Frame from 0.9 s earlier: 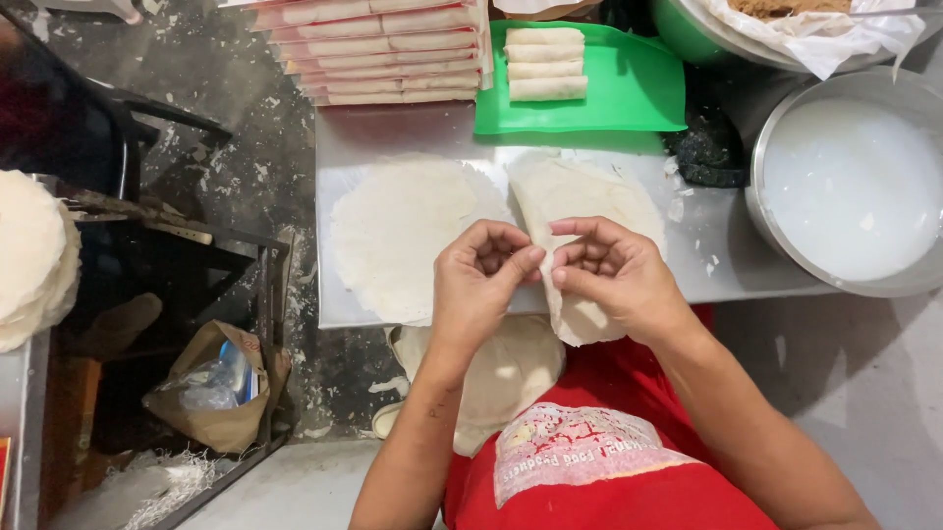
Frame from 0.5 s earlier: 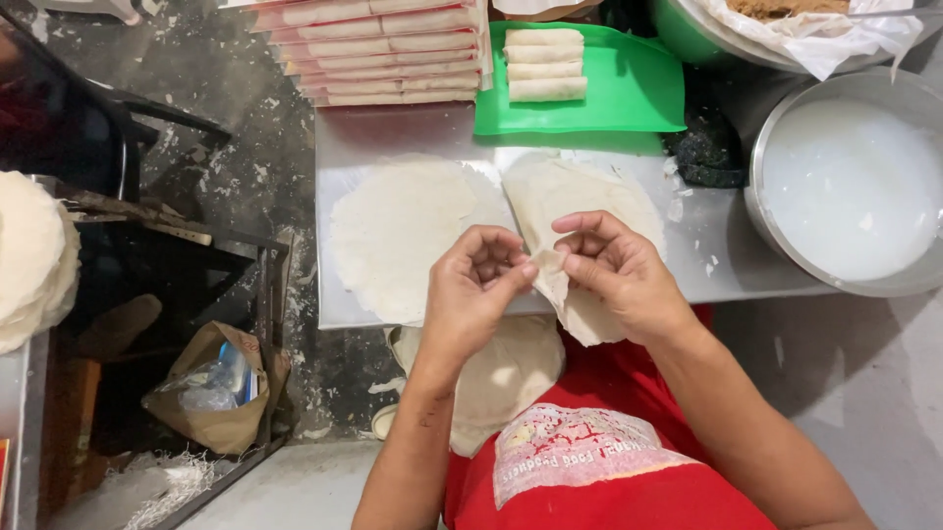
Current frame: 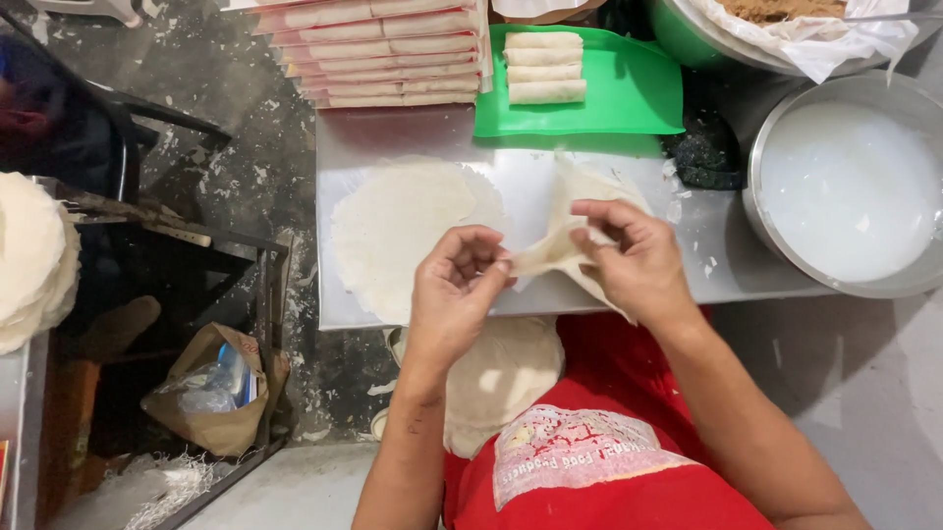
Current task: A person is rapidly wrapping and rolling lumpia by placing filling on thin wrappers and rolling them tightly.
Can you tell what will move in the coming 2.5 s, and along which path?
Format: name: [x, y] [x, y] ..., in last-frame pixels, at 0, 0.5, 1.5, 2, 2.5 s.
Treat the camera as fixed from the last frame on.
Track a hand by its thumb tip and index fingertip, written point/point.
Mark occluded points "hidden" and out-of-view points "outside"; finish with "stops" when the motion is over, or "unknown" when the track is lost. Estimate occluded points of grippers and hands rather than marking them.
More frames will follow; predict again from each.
thin lumpia wrappers stuck together: [581, 243] [548, 263] [525, 267] [505, 280] [476, 251]
left hand: [509, 264]/[502, 239] [505, 239]/[516, 235] [473, 240]/[495, 228] [450, 240]/[469, 222] [266, 230]/[275, 204]
right hand: [572, 240]/[569, 212] [561, 253]/[554, 227] [575, 207]/[569, 196] [544, 215]/[545, 221] [633, 173]/[632, 181]

